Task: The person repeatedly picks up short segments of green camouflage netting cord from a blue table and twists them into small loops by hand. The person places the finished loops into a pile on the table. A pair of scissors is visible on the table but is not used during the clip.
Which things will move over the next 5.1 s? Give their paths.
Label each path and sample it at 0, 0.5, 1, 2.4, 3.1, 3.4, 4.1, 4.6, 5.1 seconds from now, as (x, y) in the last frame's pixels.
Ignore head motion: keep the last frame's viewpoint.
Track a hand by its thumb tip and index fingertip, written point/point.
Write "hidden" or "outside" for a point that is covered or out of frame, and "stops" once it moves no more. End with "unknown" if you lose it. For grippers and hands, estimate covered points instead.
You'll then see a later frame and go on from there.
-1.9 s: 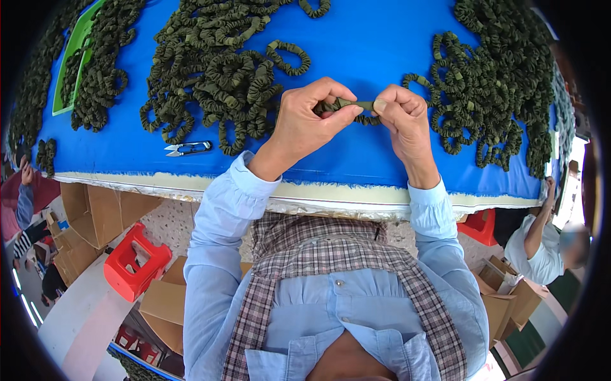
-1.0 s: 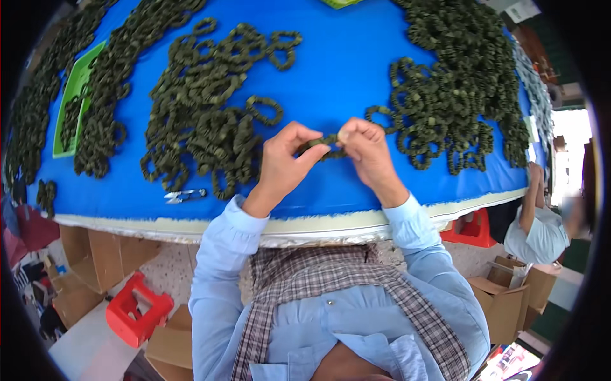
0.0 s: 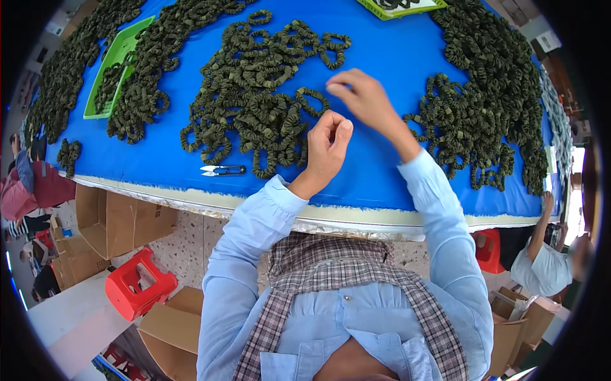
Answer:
dark green ruched cord loop: (311, 102) (353, 123) (359, 136) (371, 136) (364, 137) (364, 142) stops
left hand: (346, 122)/(347, 128) (343, 119)/(335, 106) (346, 123)/(351, 118) (352, 128)/(352, 136) (341, 119)/(340, 131) (357, 135)/(355, 137) (347, 124)/(347, 134) (359, 132)/(357, 141) (352, 127)/(352, 134)
right hand: (332, 91)/(334, 85) (362, 121)/(364, 118) (377, 122)/(371, 109) (392, 116)/(383, 111) (371, 136)/(371, 131) (379, 128)/(372, 115) (367, 139)/(369, 133) (366, 145)/(369, 129) (366, 138)/(369, 133)

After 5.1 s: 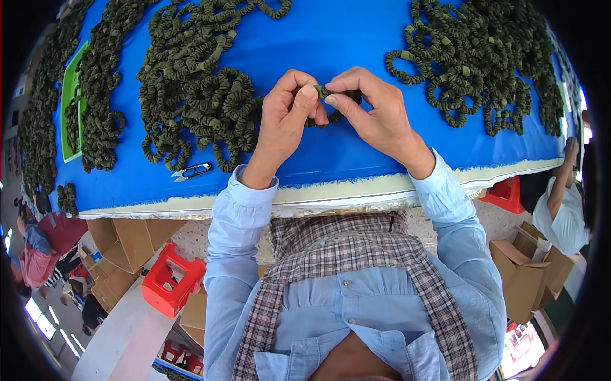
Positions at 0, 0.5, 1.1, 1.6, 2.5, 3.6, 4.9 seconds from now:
dark green ruched cord loop: (330, 103) (327, 106) (334, 105) (325, 104) (406, 60) hidden hidden
left hand: (313, 87)/(318, 94) (321, 93)/(317, 90) (324, 95)/(312, 95) (307, 86)/(298, 94) (322, 85)/(313, 63) (327, 112)/(327, 101) (314, 73)/(297, 50)
right hand: (335, 97)/(338, 90) (337, 96)/(342, 95) (325, 109)/(328, 88) (329, 104)/(329, 93) (404, 59)/(405, 49) (400, 70)/(416, 44) (333, 63)/(328, 53)

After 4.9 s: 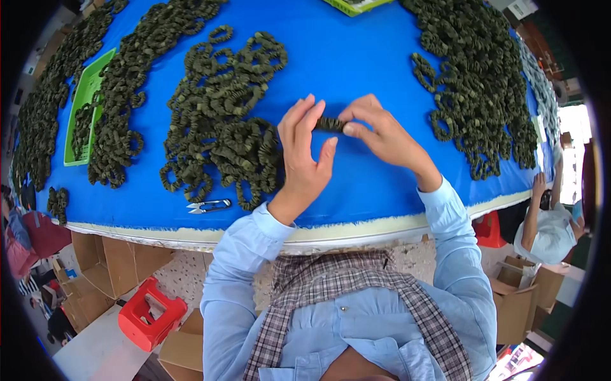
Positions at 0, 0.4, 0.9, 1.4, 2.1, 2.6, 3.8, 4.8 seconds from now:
dark green ruched cord loop: (329, 125) (349, 148) (346, 151) (340, 150) (340, 142) (348, 154) stops
left hand: (334, 133)/(325, 113) (339, 141)/(340, 133) (343, 142)/(342, 136) (330, 141)/(328, 132) (323, 137)/(320, 129) (344, 149)/(342, 143) (320, 150)/(326, 138) (322, 137)/(322, 149)
right hand: (348, 126)/(344, 117) (368, 146)/(357, 121) (365, 140)/(354, 127) (361, 149)/(355, 130) (362, 146)/(353, 131) (355, 149)/(348, 144) (354, 158)/(354, 151) (357, 154)/(358, 146)

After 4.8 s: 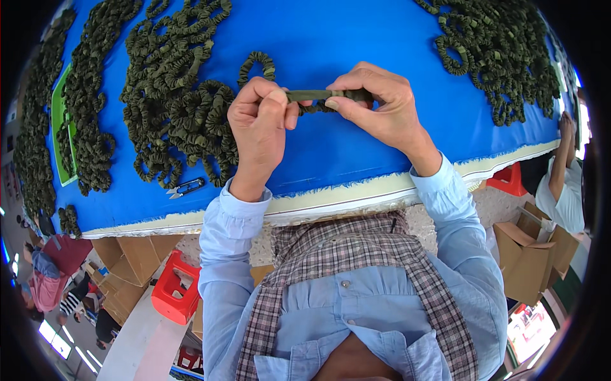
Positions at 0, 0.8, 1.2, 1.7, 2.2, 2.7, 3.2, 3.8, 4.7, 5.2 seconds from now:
dark green ruched cord loop: (323, 99) (325, 107) (327, 102) (321, 105) (319, 107) (313, 104) (321, 108) (333, 108) (337, 108) (338, 112)
left hand: (279, 88)/(282, 104) (313, 98)/(310, 108) (290, 88)/(296, 104) (293, 86)/(307, 85) (293, 84)/(302, 94) (285, 81)/(301, 86) (306, 89)/(313, 96) (307, 91)/(313, 102) (322, 100)/(323, 104) (308, 94)/(315, 106)
right hand: (335, 101)/(334, 90) (323, 110)/(322, 91) (336, 102)/(337, 93) (334, 105)/(327, 71) (343, 89)/(325, 75) (340, 108)/(323, 73) (331, 98)/(321, 77) (325, 114)/(317, 92) (329, 116)/(322, 93) (329, 111)/(328, 101)

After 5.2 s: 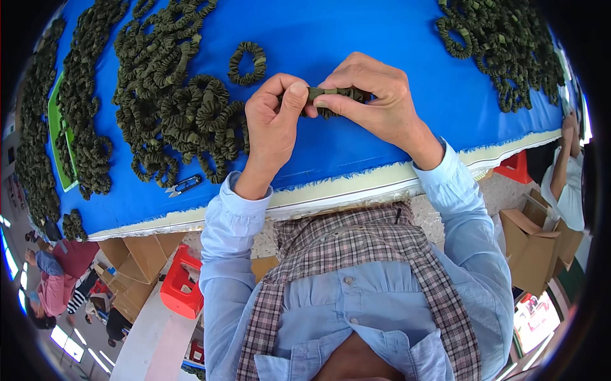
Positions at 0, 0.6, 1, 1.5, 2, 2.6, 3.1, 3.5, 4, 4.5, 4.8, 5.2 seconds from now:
dark green ruched cord loop: (334, 100) (326, 95) (308, 80) (301, 114) (321, 93) (313, 102) (318, 73) (324, 90) (381, 45) (434, 11) stops
dark green ruched cord loop: (247, 64) (247, 64) (247, 64) (247, 64) (247, 64) (247, 64) (247, 64) (247, 64) (247, 64) (247, 64) (254, 70) (297, 70)
left hand: (300, 83)/(310, 95) (301, 81)/(309, 87) (292, 75)/(297, 64) (286, 71)/(289, 69) (313, 75)/(324, 66) (295, 64)/(299, 62) (323, 80)/(313, 58) (310, 77)/(302, 59) (333, 86)/(333, 80) (279, 76)/(278, 74) (222, 81)/(213, 68) (289, 71)/(276, 57)
right hand: (325, 99)/(323, 89) (323, 94)/(328, 78) (323, 83)/(332, 75) (336, 134)/(346, 131) (346, 75)/(346, 64) (338, 99)/(346, 105) (338, 80)/(337, 71) (352, 99)/(347, 88) outside (271, 36)/(274, 31) (273, 85)/(261, 74) (303, 79)/(298, 62)

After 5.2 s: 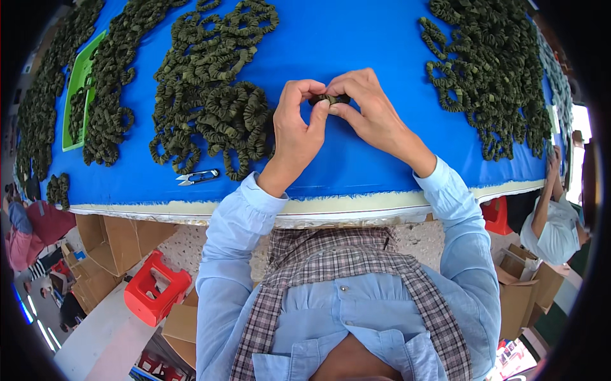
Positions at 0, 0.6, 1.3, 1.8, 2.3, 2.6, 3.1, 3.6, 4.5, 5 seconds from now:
dark green ruched cord loop: (329, 101) (351, 110) (356, 120) (358, 114) (351, 126) (336, 115) (347, 113) (359, 120) (364, 127) (361, 128)
left hand: (325, 100)/(318, 86) (306, 92)/(314, 97) (348, 113)/(343, 112) (322, 91)/(327, 105) (356, 117)/(350, 116) (318, 83)/(319, 93) (341, 101)/(349, 97) (351, 114)/(350, 101) (339, 117)/(338, 116) (339, 120)/(339, 117)
right hand: (335, 109)/(335, 94) (391, 101)/(387, 116) (363, 120)/(362, 93) (403, 108)/(399, 95) (369, 112)/(360, 106) (357, 137)/(359, 119) (369, 112)/(365, 100) (373, 107)/(365, 105) (383, 104)/(376, 98) (353, 127)/(354, 121)

